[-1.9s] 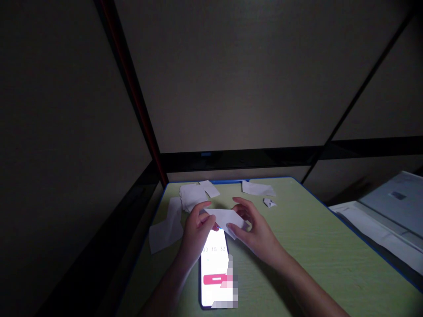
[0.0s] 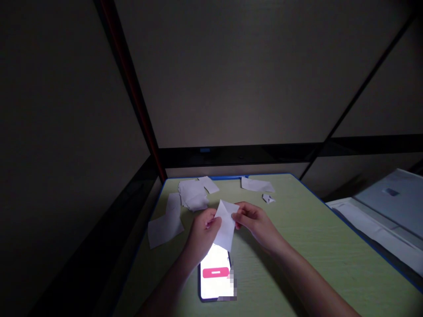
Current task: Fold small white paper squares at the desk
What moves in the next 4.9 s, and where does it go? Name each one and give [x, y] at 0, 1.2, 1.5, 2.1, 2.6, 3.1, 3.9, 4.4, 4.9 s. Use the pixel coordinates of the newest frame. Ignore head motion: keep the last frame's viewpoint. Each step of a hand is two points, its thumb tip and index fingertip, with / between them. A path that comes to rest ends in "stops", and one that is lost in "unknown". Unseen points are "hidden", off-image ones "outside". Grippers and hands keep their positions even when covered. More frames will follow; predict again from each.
small white folded paper: [226, 224] [224, 237] [224, 231] [231, 233] [231, 235] [231, 238] [232, 240] stops
left hand: [223, 219]/[226, 220] [227, 217]/[228, 217] [224, 215]/[223, 213] [231, 221]/[233, 220] [231, 222]/[232, 226] [233, 224]/[232, 226] [232, 223]/[231, 232] [233, 224]/[232, 234] [234, 225]/[232, 235]
right hand: [232, 214]/[236, 217] [233, 210]/[229, 214] [232, 211]/[225, 210] [231, 213]/[230, 215] [232, 213]/[229, 218] [231, 212]/[228, 215] [230, 214]/[228, 215] [231, 213]/[228, 215] [232, 213]/[231, 217]

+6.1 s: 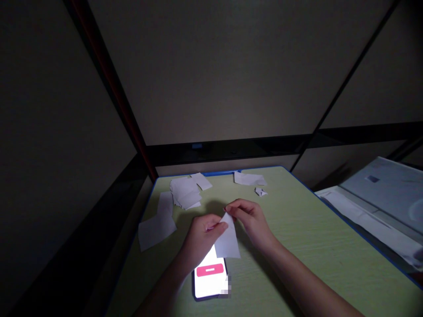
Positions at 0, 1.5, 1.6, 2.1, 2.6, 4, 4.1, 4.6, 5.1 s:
small white folded paper: [228, 238] [231, 232] [231, 231] [223, 217] [224, 221] [219, 223] stops
left hand: [228, 224]/[222, 233] [224, 218]/[224, 230] [224, 218]/[223, 231] [215, 210]/[215, 222] [219, 215]/[217, 208] [209, 208]/[208, 212] [210, 208]/[210, 212] [213, 208]/[214, 210] [214, 209]/[214, 213]
right hand: [230, 207]/[230, 213] [224, 213]/[224, 218] [226, 210]/[225, 217] [227, 209]/[221, 209] [222, 216]/[216, 210] [225, 213]/[226, 209] [225, 212]/[226, 208] [224, 211]/[228, 213] [221, 212]/[223, 215]

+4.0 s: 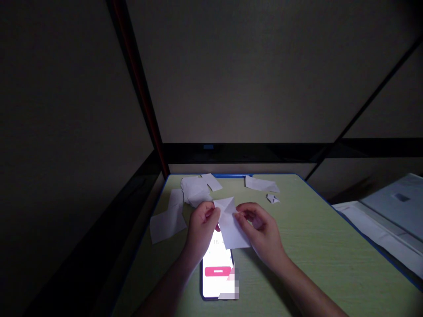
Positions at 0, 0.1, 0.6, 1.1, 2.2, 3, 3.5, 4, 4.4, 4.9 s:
small white folded paper: [231, 225] [232, 225] [233, 227] [230, 227] [230, 228] [229, 239] [224, 244] [219, 235] [219, 227] [229, 221]
left hand: [221, 209]/[220, 213] [222, 209]/[221, 213] [225, 209]/[225, 211] [226, 211]/[225, 215] [225, 208]/[224, 210] [231, 219]/[226, 226] [224, 212]/[217, 225] [209, 205]/[211, 214] [203, 200]/[209, 209] [226, 212]/[224, 219]
right hand: [237, 216]/[238, 212] [237, 214]/[239, 211] [236, 214]/[240, 216] [234, 214]/[234, 218] [237, 220]/[230, 218] [230, 225]/[235, 234] [229, 226]/[238, 239] [226, 233]/[227, 215] [230, 224]/[225, 218] [238, 210]/[234, 214]

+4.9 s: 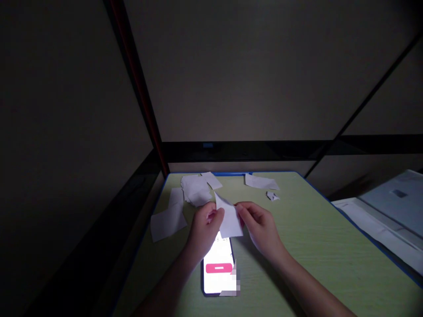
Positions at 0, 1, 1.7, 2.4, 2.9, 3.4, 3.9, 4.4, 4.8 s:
small white folded paper: [229, 219] [231, 223] [230, 225] [232, 226] [231, 226] [233, 225] [227, 226] [230, 228] [232, 230]
left hand: [225, 210]/[224, 217] [225, 211]/[225, 219] [225, 212]/[226, 214] [227, 212]/[226, 211] [225, 214]/[223, 211] [225, 214]/[228, 210] [226, 213]/[227, 218] [227, 215]/[228, 209] [231, 220]/[230, 218]
right hand: [237, 208]/[234, 212] [238, 207]/[240, 221] [234, 213]/[235, 211] [237, 211]/[242, 214] [235, 214]/[238, 215] [239, 212]/[237, 211] [236, 211]/[237, 215] [235, 213]/[236, 208] [235, 213]/[235, 209]

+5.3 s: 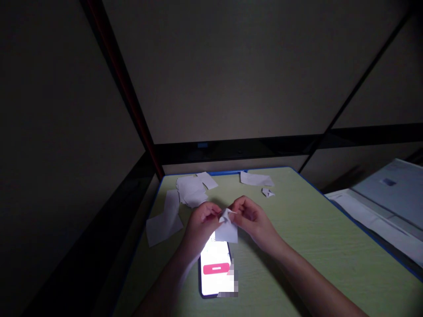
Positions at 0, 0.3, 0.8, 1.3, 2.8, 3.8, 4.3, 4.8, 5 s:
small white folded paper: [227, 227] [224, 228] [228, 226] [227, 222] [226, 227] [226, 226] [225, 225] [226, 217] [226, 217]
left hand: [224, 218]/[221, 214] [222, 218]/[223, 216] [223, 213]/[224, 215] [227, 216]/[222, 212] [224, 214]/[225, 215] [226, 216]/[227, 220] [224, 215]/[225, 220] [224, 216]/[228, 214] [224, 217]/[228, 214]
right hand: [231, 213]/[236, 213] [230, 212]/[233, 217] [228, 216]/[229, 212] [234, 220]/[228, 213] [230, 211]/[230, 213] [229, 215]/[228, 211] [229, 215]/[227, 214] stops

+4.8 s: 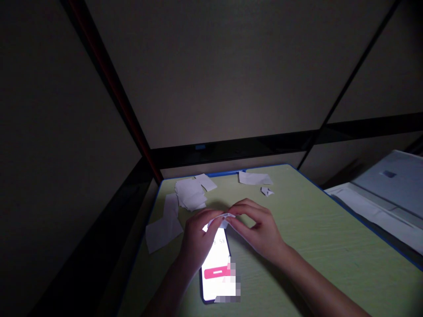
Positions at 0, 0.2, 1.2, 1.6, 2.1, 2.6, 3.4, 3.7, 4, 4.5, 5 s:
small white folded paper: [224, 219] [225, 219] [220, 219] [220, 222] [223, 218] [225, 219] [228, 222] [227, 225] [227, 228] [224, 228] [226, 230]
left hand: [222, 219]/[227, 216] [223, 220]/[227, 216] [220, 217]/[224, 215] [219, 217]/[221, 216] [221, 217]/[224, 214] [221, 221]/[227, 219] [220, 218]/[224, 210] [218, 216]/[223, 214] [220, 219]/[222, 218] [219, 216]/[218, 224] [221, 216]/[219, 220]
right hand: [230, 219]/[227, 217] [230, 221]/[226, 217] [231, 218]/[227, 218] [228, 217]/[227, 217] [231, 220]/[224, 218] [230, 222]/[224, 219] [228, 223]/[225, 204] [235, 212]/[230, 199] [230, 218]/[226, 205] [228, 215]/[236, 221] [228, 213]/[234, 218]

